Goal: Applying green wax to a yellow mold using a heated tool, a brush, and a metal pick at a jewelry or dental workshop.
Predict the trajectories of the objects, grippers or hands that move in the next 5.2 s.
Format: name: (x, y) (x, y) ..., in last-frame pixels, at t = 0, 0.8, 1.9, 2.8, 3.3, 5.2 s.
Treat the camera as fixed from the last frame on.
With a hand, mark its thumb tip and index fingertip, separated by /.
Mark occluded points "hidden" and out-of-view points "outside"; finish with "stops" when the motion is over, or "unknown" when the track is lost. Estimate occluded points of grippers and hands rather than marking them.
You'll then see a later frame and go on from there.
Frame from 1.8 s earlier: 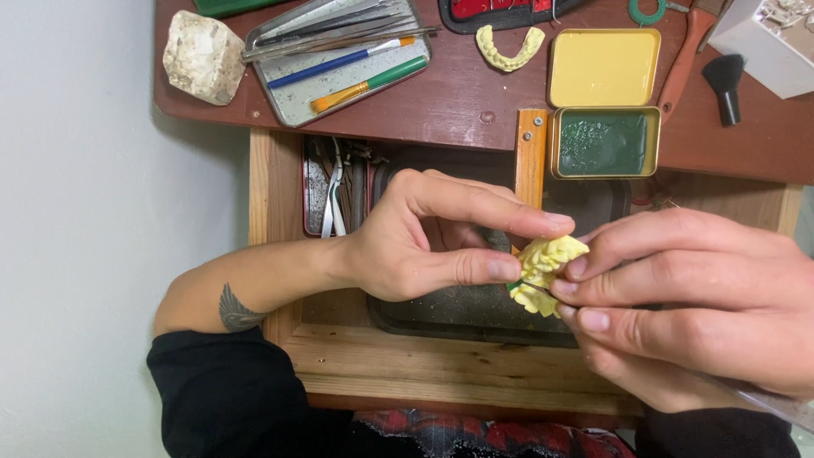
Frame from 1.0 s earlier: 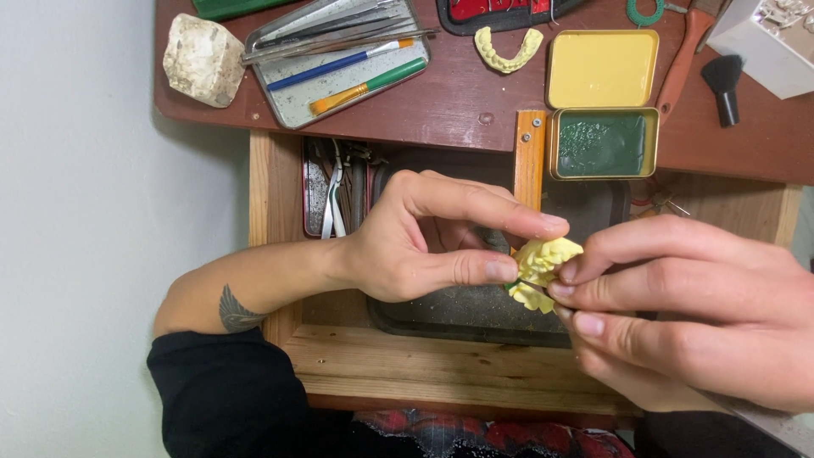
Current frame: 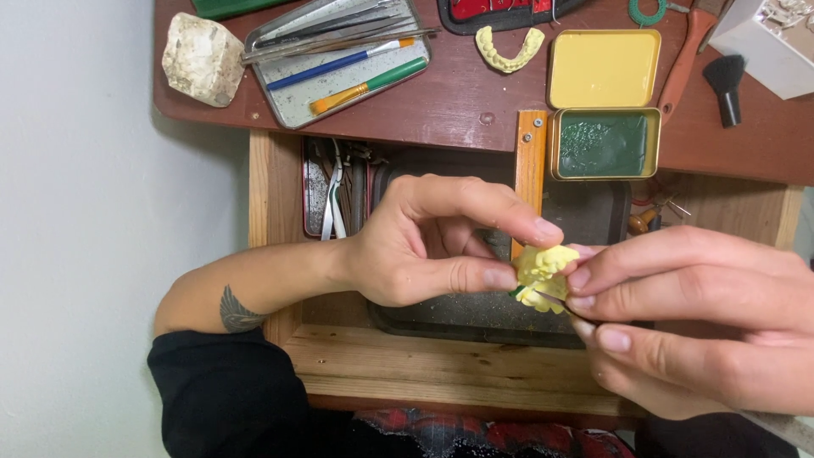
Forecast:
yellow dental mold with green wax spot: (542, 277) (541, 270) (537, 285) (518, 307) (514, 308) (537, 245)
flat-handled metal carving knife: (700, 388) hidden (700, 364) (667, 394) (561, 326) hidden
left hand: (508, 281)/(538, 234) (498, 311)/(498, 302) (502, 315)/(506, 335) (511, 347)/(513, 356) (510, 339)/(512, 355) (537, 250)/(546, 239)
right hand: (579, 331)/(599, 339) (595, 356)/(575, 348) (580, 326)/(616, 321) (565, 355)/(582, 335) (563, 353)/(563, 313) outside

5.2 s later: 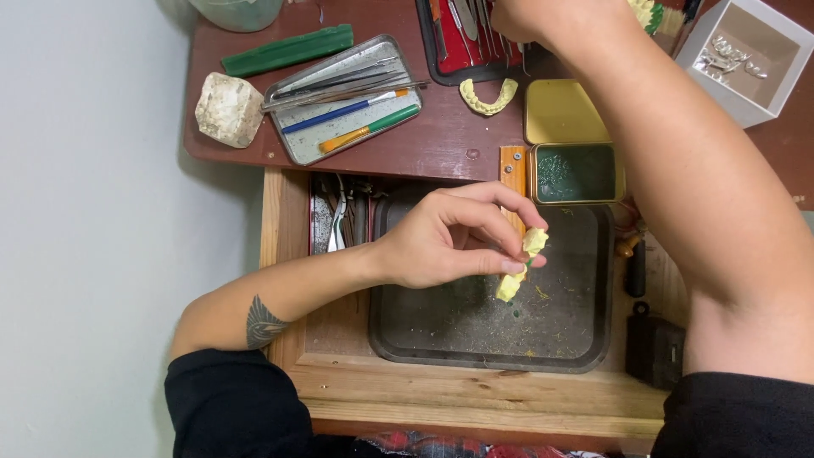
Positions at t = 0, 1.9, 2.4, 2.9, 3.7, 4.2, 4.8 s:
yellow dental mold with green wax spot: (523, 263) (495, 188) (492, 215) (499, 295) (511, 299) (506, 298) (495, 308)
double-ended metal wax pick: hidden hidden (713, 152) (650, 316) (647, 333) (632, 339) (653, 314)
left hand: (523, 268)/(530, 258) (492, 175)/(502, 137) (485, 216)/(494, 177) (495, 295)/(509, 251) (511, 318)/(502, 269) (501, 293)/(490, 270) (493, 303)/(506, 264)

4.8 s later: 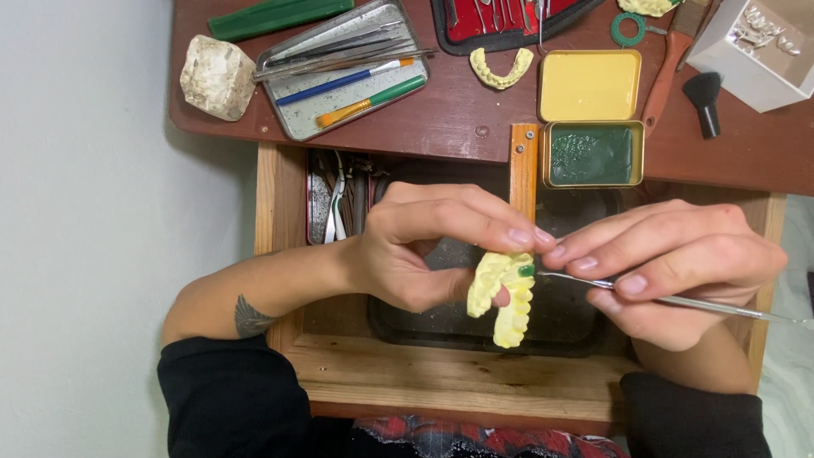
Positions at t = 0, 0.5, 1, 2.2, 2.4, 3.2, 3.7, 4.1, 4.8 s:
yellow dental mold with green wax spot: (505, 293) (511, 298) (508, 285) (501, 208) (501, 194) (515, 215) (510, 234) (513, 233) (529, 221)
double-ended metal wax pick: (674, 300) (682, 297) (679, 295) (682, 293) (647, 285) (654, 306) (653, 327) (660, 316) (693, 287)
left hand: (503, 287)/(519, 245) (503, 281)/(530, 257) (498, 273)/(535, 237) (497, 219)/(501, 162) (491, 195)/(494, 153) (529, 256)/(521, 209) (526, 258)/(511, 221) (526, 264)/(516, 222) (515, 246)/(523, 215)
right hand: (589, 295)/(624, 292) (580, 288)/(621, 289) (571, 294)/(614, 290) (597, 287)/(636, 280) (560, 279)/(601, 272) (569, 285)/(601, 289) (563, 309)/(586, 303) (556, 294)/(595, 304) (623, 264)/(652, 266)

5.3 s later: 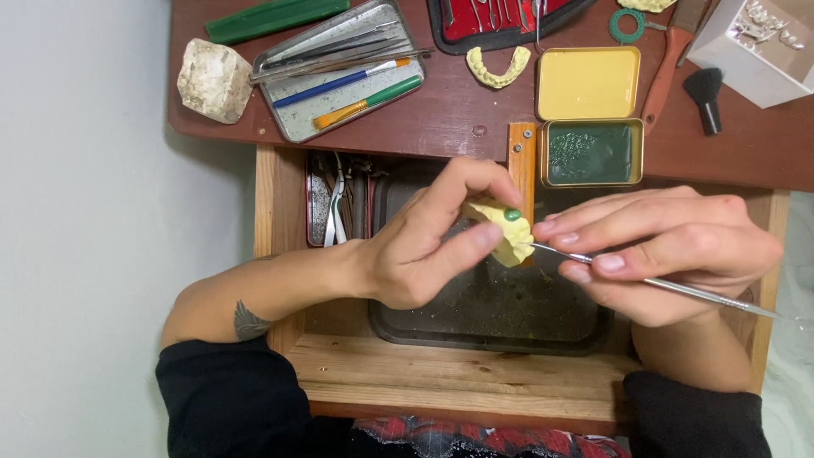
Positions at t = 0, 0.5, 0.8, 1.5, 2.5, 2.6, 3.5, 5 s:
yellow dental mold with green wax spot: (506, 232) (485, 256) (487, 266) (483, 267) (486, 244) (492, 252) (518, 275) (524, 268)
double-ended metal wax pick: (661, 284) (645, 317) (647, 330) (656, 390) (639, 314) (646, 293) (649, 319) (677, 290)
left hand: (496, 227)/(514, 201) (515, 272)/(487, 238) (511, 271)/(483, 253) (500, 274)/(461, 268) (505, 263)/(466, 245) (510, 281)/(464, 260) (514, 320)/(477, 272) (508, 281)/(512, 234)
right hand: (555, 274)/(593, 267) (537, 301)/(573, 299) (527, 305)/(576, 311) (550, 337)/(537, 311) (551, 295)/(570, 278) (587, 280)/(596, 245) (541, 305)/(615, 319) (565, 277)/(648, 294)

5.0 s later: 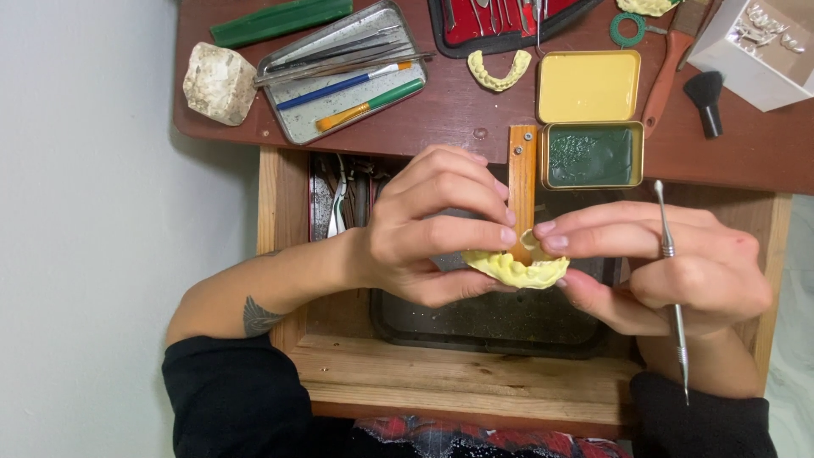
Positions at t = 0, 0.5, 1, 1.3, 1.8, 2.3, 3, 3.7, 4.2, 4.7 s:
yellow dental mold with green wax spot: (521, 270) (526, 265) (506, 278) (525, 284) (545, 260) (551, 271) (529, 266) (525, 270) (520, 257) (510, 260)
double-ended metal wax pick: (673, 293) (662, 287) (641, 300) (678, 314) (667, 327) (662, 376) (686, 298) (654, 287) (650, 274) (655, 268)
left hand: (505, 283)/(509, 236) (501, 286)/(501, 255) (514, 311)/(497, 263) (502, 299)/(499, 261) (506, 274)/(533, 278) (515, 280)/(504, 288) (514, 286)/(525, 241) (513, 269)/(511, 268) (514, 245)/(513, 251) (514, 235)/(513, 241)
right hand: (562, 280)/(645, 297) (555, 274)/(626, 291) (537, 291)/(614, 294) (555, 312)/(639, 310) (557, 290)/(614, 339) (617, 335)/(600, 351) (560, 293)/(657, 304) (540, 284)/(641, 291) (540, 274)/(635, 277) (540, 274)/(638, 275)

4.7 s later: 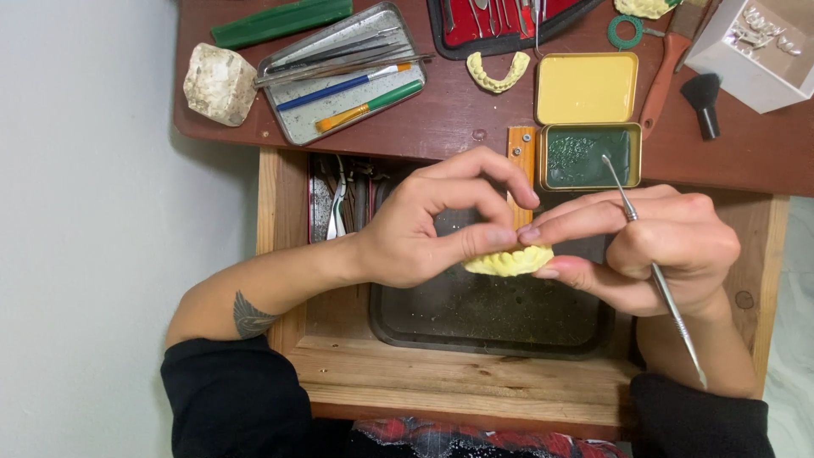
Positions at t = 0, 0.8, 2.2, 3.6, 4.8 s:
yellow dental mold with green wax spot: (510, 261) (523, 247) (532, 264) (502, 207) (535, 227)
double-ended metal wax pick: (654, 268) (655, 273) (691, 265) (683, 275) (672, 284)
left hand: (513, 236)/(512, 242) (514, 235)/(517, 241) (515, 297)/(511, 253) (521, 237)/(534, 176) (526, 269)/(536, 204)
right hand: (540, 274)/(637, 276) (552, 252)/(642, 269) (574, 272)/(665, 269) (551, 259)/(670, 274) (542, 274)/(653, 282)

